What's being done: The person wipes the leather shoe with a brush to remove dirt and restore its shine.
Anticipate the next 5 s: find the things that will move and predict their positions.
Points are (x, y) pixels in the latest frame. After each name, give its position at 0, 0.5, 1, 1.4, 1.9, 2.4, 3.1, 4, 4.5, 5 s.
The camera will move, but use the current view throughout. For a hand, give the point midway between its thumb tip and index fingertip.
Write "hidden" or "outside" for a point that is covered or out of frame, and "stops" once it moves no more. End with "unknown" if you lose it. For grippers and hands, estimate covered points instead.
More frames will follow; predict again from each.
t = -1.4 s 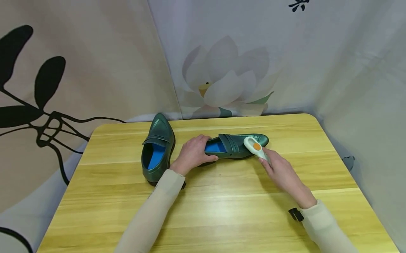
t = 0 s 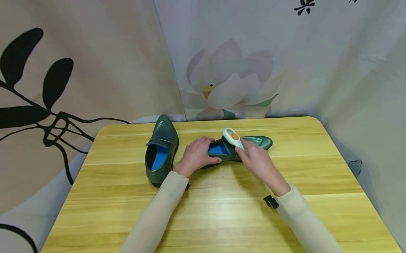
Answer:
white shoe brush with orange button: (235, 139) (243, 150) (241, 141) (248, 154) (263, 150) (259, 149) (279, 140) (259, 135) (248, 135) (265, 135)
right hand: (234, 144) (242, 154) (240, 146) (247, 157) (262, 155) (261, 153) (277, 145) (258, 139) (247, 138) (264, 139)

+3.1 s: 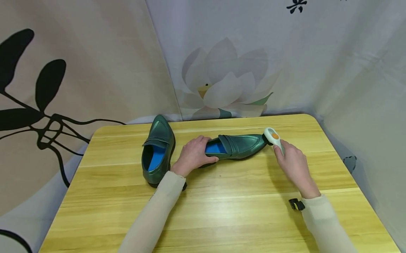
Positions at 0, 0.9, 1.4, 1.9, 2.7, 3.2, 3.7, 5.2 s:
dark green leather loafer: (232, 148) (231, 148) (232, 148) (231, 148) (232, 148) (231, 147) (232, 147) (237, 135)
white shoe brush with orange button: (275, 138) (254, 134) (244, 133) (261, 134) (268, 141) (250, 149) (264, 143) (271, 133)
left hand: (211, 149) (211, 149) (211, 149) (211, 149) (211, 149) (210, 149) (210, 147) (213, 137)
right hand: (273, 143) (253, 137) (243, 137) (260, 137) (268, 145) (250, 154) (262, 147) (268, 138)

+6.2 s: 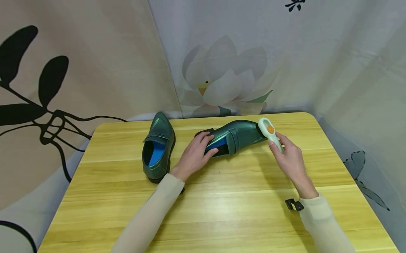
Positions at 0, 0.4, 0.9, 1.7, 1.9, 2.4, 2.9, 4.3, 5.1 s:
dark green leather loafer: (234, 138) (234, 142) stops
white shoe brush with orange button: (270, 132) (271, 136) (280, 140) (272, 138) (281, 142) (263, 135) (274, 135) (239, 132) (252, 137)
left hand: (212, 143) (209, 146) (205, 147) stops
right hand: (268, 137) (269, 140) (277, 144) (269, 143) (277, 146) (263, 139) (271, 138) (240, 135) (254, 141)

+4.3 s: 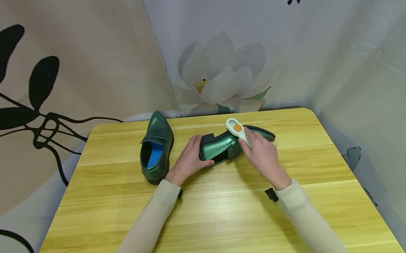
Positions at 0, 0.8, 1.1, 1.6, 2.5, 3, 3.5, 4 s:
white shoe brush with orange button: (238, 131) (251, 136) (268, 137) (258, 139) (278, 143) (274, 134) (260, 130) (252, 131)
right hand: (240, 134) (253, 140) (266, 141) (260, 142) (278, 146) (274, 139) (258, 135) (253, 136)

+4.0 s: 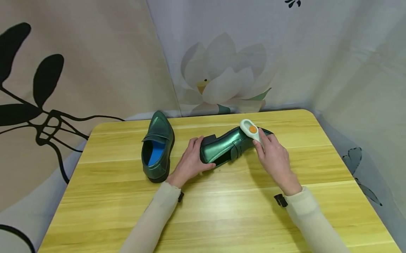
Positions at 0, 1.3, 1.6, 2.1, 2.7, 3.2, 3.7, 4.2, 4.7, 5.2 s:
white shoe brush with orange button: (252, 131) (248, 137) (264, 131) (267, 130) (248, 139) (240, 145) (228, 155) (224, 158) (221, 155) (220, 152)
left hand: (206, 149) (216, 149) (213, 150) (206, 154) (203, 155) (203, 155) (203, 153) (208, 150) (209, 150) (211, 151)
right hand: (253, 136) (248, 142) (262, 136) (266, 134) (251, 142) (242, 148) (231, 158) (226, 161) (223, 158) (223, 155)

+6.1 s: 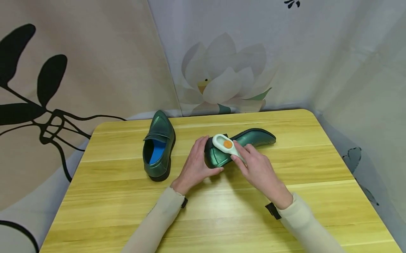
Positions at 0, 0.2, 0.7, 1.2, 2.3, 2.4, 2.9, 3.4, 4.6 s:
white shoe brush with orange button: (227, 145) (229, 142) (231, 141) (226, 145) (238, 145) (240, 144) (242, 141) (255, 131) (266, 128)
right hand: (230, 149) (230, 147) (232, 145) (228, 150) (238, 150) (239, 150) (242, 147) (252, 135) (265, 131)

